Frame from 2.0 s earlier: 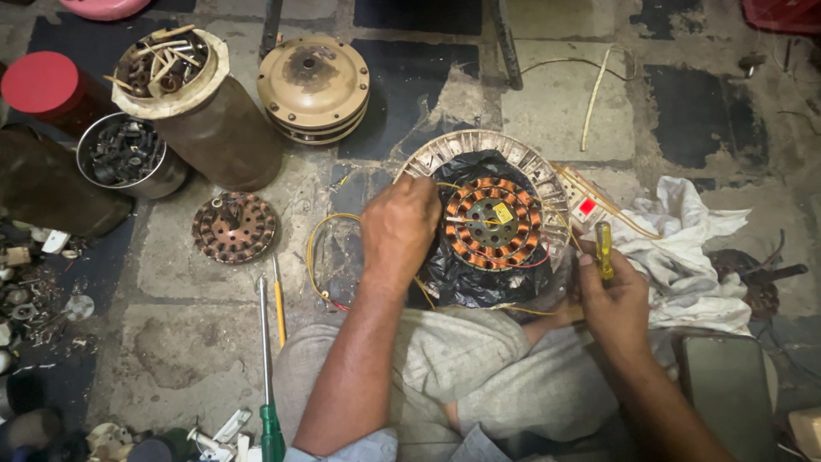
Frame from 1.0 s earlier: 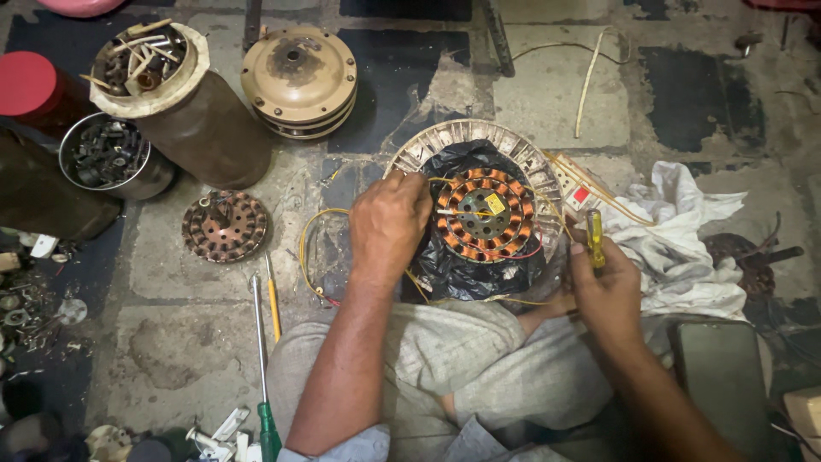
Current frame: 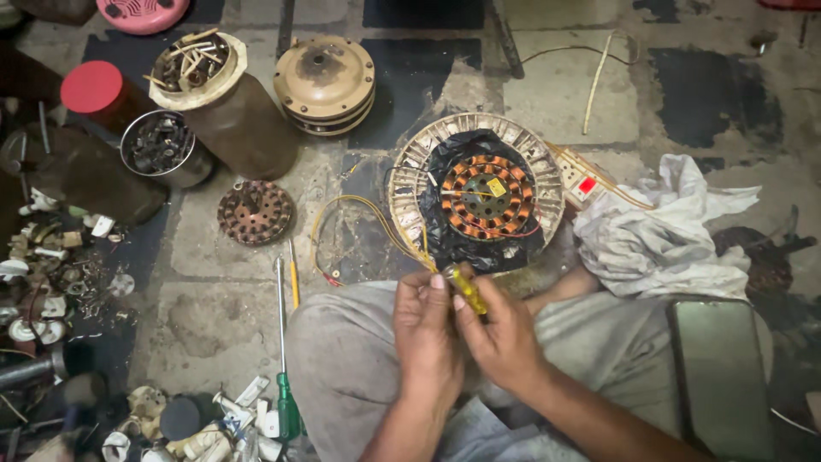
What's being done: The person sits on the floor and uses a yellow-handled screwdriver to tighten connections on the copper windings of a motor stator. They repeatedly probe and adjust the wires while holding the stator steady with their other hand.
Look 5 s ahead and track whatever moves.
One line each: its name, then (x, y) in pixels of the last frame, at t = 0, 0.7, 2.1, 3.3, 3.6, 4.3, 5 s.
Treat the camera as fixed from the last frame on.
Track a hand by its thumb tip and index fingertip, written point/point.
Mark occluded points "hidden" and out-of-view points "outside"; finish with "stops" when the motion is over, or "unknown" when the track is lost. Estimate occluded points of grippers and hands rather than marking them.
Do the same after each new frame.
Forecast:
yellow-handled screwdriver: (467, 291) (567, 240) (604, 239) (560, 222) (559, 215) stops
left hand: (436, 278)/(437, 275) (359, 183)/(361, 189) (365, 178)/(369, 181) (370, 177)/(372, 179) stops
right hand: (461, 303)/(468, 302) (536, 218)/(535, 209) (562, 215)/(554, 210) (517, 234)/(526, 225) stops

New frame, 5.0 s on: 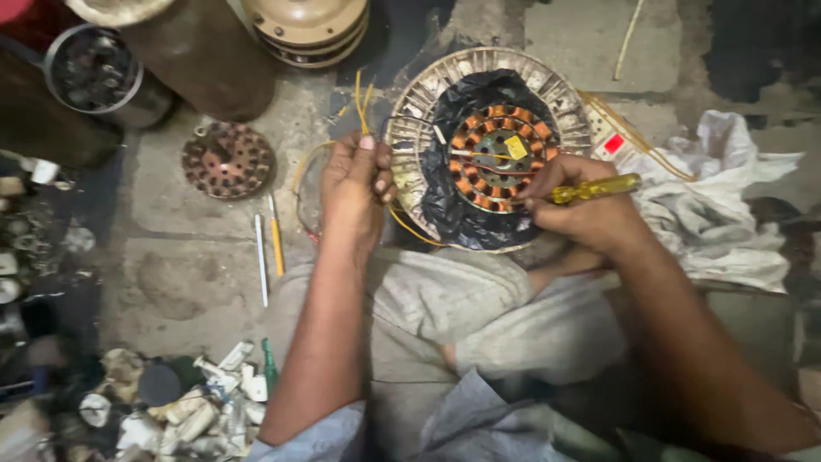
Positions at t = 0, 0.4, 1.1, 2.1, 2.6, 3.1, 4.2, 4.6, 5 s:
yellow-handled screwdriver: (585, 191) (590, 190) (591, 191) (573, 297) (645, 203) (633, 188) (633, 185) (628, 190) (626, 188)
yellow test lead wires: (398, 219) (398, 221) (399, 222) (436, 248) (411, 213) (403, 210) stops
left hand: (367, 139)/(369, 139) (365, 140)/(367, 140) (366, 140)/(369, 142) (479, 268)/(479, 264) (467, 230)/(461, 225) (462, 222)/(459, 215) stops
right hand: (533, 207)/(544, 200) (535, 206)/(547, 201) (536, 207)/(551, 202) (546, 278)/(536, 278) (624, 195)/(619, 182) (609, 183)/(601, 172) stops

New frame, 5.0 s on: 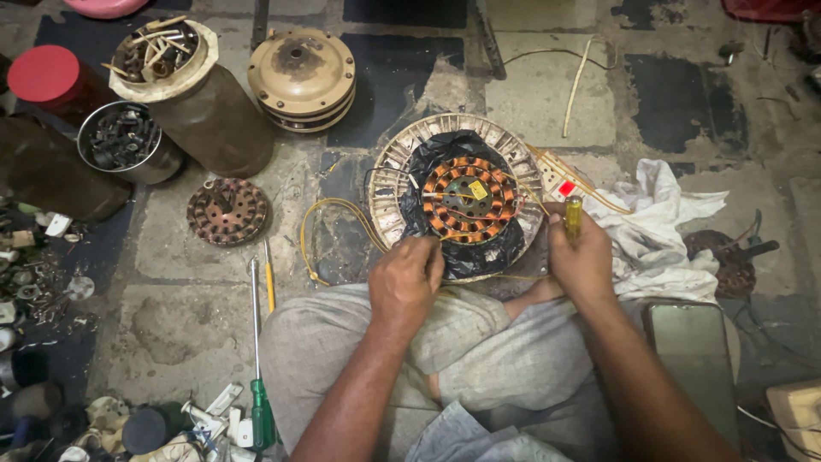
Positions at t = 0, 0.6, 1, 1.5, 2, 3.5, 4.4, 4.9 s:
yellow-handled screwdriver: (572, 219) (572, 215) (574, 214) (573, 215) (574, 216) (561, 289) (534, 299) (547, 297)
yellow test lead wires: (380, 243) (382, 245) (378, 243) (378, 244) (377, 245) (394, 254) stops
left hand: (438, 252)/(434, 244) (442, 253)/(437, 247) (442, 254)/(437, 247) (439, 257)/(435, 253) (442, 256)/(435, 250) (398, 169)/(398, 166) (403, 179)/(397, 182) (401, 179)/(398, 180)
right hand: (555, 218)/(550, 210) (555, 219)/(549, 209) (556, 218)/(553, 208) (556, 218)/(551, 208) (558, 216)/(558, 207) (534, 281)/(524, 269) (521, 294)/(522, 284) (525, 287)/(524, 280)

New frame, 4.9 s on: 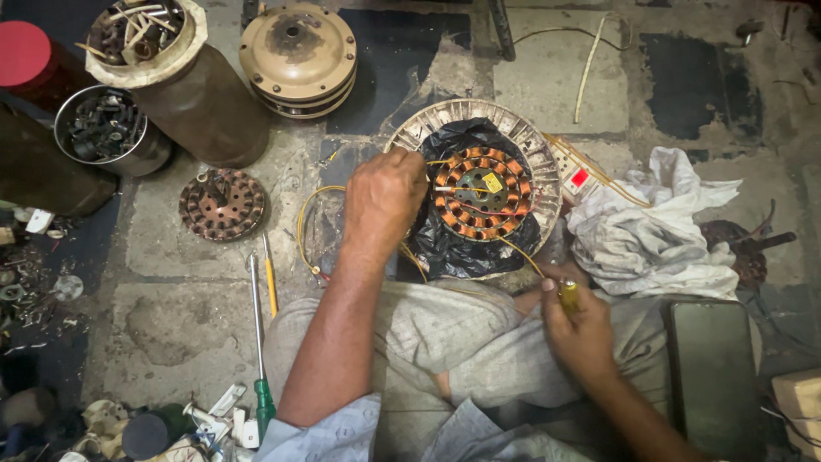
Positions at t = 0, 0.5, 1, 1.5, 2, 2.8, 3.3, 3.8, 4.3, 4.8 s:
yellow-handled screwdriver: (568, 296) (565, 296) (564, 297) (577, 300) (569, 289) (547, 296) (535, 299) (534, 298) (533, 299) (526, 300)
right hand: (546, 286)/(544, 279) (542, 286)/(540, 277) (546, 288)/(544, 277) (551, 285)/(546, 276) (548, 281)/(546, 270) (539, 299)/(537, 271) (530, 305)/(531, 270) (528, 306)/(531, 270) stops

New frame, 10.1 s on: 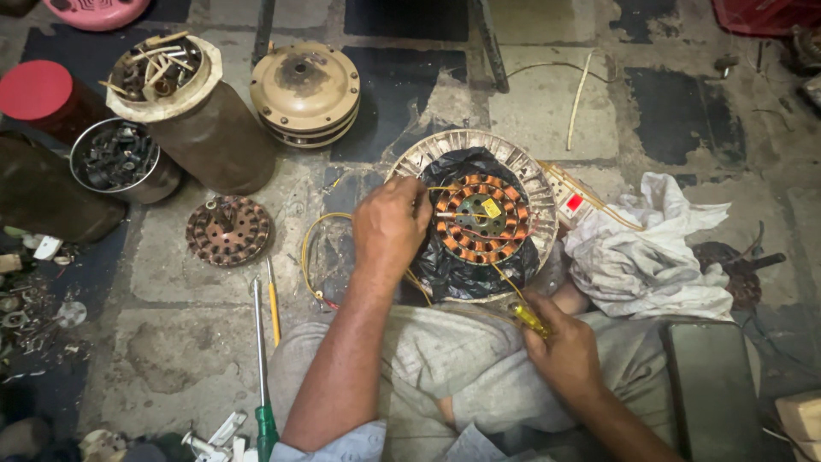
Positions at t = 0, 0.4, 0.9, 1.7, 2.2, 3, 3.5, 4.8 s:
yellow-handled screwdriver: (529, 318) (530, 318) (528, 323) (528, 322) (527, 320) (525, 323) (526, 320) (558, 312)
yellow test lead wires: (414, 280) (416, 280) (416, 281) (415, 281) (415, 280) (414, 281) (415, 280) (396, 275)
left hand: (423, 196)/(419, 194) (420, 197)/(416, 197) (420, 199)/(414, 201) (419, 200)/(415, 200) (419, 197)/(415, 198) (419, 200)/(415, 199) (420, 198)/(414, 197) (346, 230)/(364, 236)
right hand: (523, 323)/(528, 294) (527, 324)/(529, 291) (527, 331)/(527, 295) (523, 328)/(527, 294) (523, 327)/(527, 293) (524, 331)/(526, 295) (525, 329)/(526, 292) (525, 310)/(521, 311)

